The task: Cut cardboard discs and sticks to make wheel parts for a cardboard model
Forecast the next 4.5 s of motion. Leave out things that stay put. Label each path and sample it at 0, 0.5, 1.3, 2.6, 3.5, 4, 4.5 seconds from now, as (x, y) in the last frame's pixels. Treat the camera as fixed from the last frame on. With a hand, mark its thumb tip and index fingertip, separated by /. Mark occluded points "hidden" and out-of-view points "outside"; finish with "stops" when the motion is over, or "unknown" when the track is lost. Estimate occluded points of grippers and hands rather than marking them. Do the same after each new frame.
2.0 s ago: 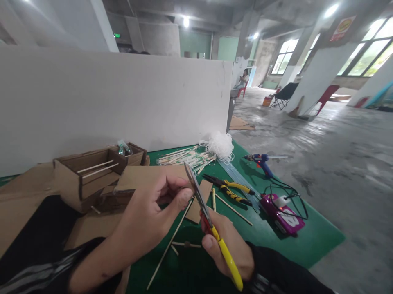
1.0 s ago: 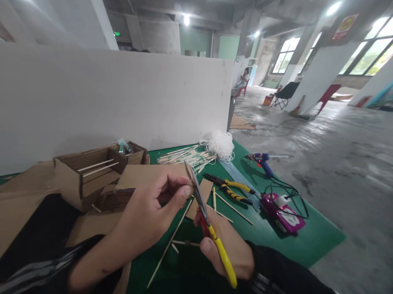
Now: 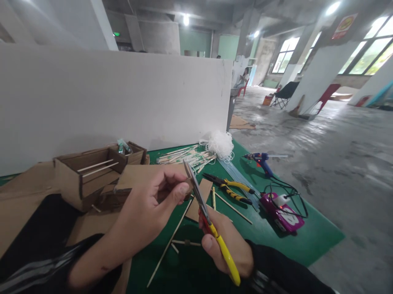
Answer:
right hand: (201, 240)/(202, 231) (200, 241)/(203, 231) (198, 232)/(203, 232) (198, 223)/(204, 233) (199, 229)/(202, 234) stops

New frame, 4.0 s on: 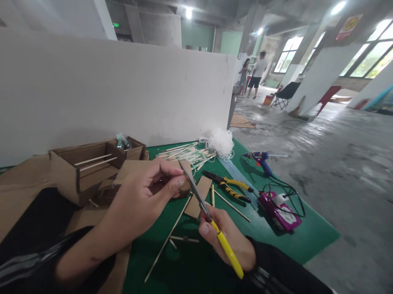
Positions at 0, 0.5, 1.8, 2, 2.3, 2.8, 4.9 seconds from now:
scissors with yellow and red handles: (207, 213) (207, 214) (216, 203) (219, 203) (221, 200) (222, 198) (250, 199)
small brown cardboard disc: (184, 185) (185, 185) (176, 183) (179, 180) (182, 183) (185, 184) hidden
left hand: (185, 180)/(181, 180) (184, 179)/(182, 180) (180, 179)/(181, 172) (183, 179)/(184, 173) (183, 181)/(176, 179) (187, 185)/(190, 176) (206, 176)/(205, 170)
right hand: (199, 225)/(204, 231) (197, 228)/(204, 231) (206, 215)/(213, 229) (206, 214)/(217, 231) (207, 208)/(216, 226) (205, 217)/(203, 220) (228, 200)/(223, 206)

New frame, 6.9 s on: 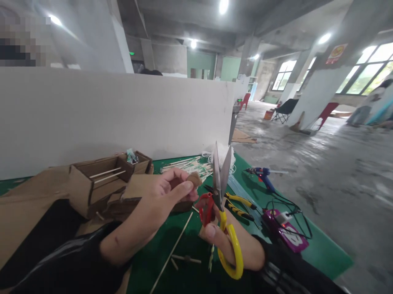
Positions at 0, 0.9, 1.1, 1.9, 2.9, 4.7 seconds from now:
small brown cardboard disc: (194, 180) (201, 196) (199, 205) (195, 230) (194, 215) (200, 194)
left hand: (194, 182)/(188, 184) (203, 192)/(193, 196) (190, 181)/(185, 192) (190, 238)/(194, 228) (197, 221)/(194, 221) (205, 198)/(195, 196)

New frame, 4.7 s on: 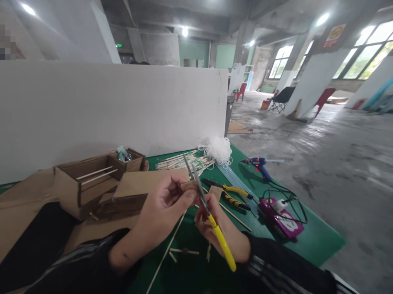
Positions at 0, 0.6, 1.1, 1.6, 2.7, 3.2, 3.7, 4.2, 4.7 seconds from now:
small brown cardboard disc: (191, 189) (185, 187) (185, 187) (185, 187) (181, 190) stops
left hand: (196, 192)/(186, 190) (193, 189)/(181, 189) (192, 189)/(182, 190) (192, 190)/(182, 189) (184, 190)/(175, 193) (182, 192)/(183, 193) (183, 191)/(178, 196) stops

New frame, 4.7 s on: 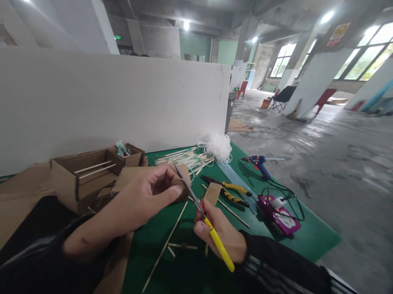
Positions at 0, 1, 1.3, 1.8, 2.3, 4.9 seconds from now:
scissors with yellow and red handles: (201, 212) (201, 214) (202, 213) (213, 201) (212, 200) hidden
small brown cardboard disc: (178, 186) (173, 185) (174, 184) hidden hidden (187, 179)
left hand: (183, 187)/(180, 191) (177, 186)/(181, 189) (175, 186)/(173, 193) (179, 207)/(181, 208) (185, 206)/(184, 207) (188, 180)/(184, 170)
right hand: (191, 229)/(198, 222) (191, 227)/(199, 222) (192, 227)/(201, 224) (206, 209)/(207, 221) (206, 209)/(206, 219) unknown

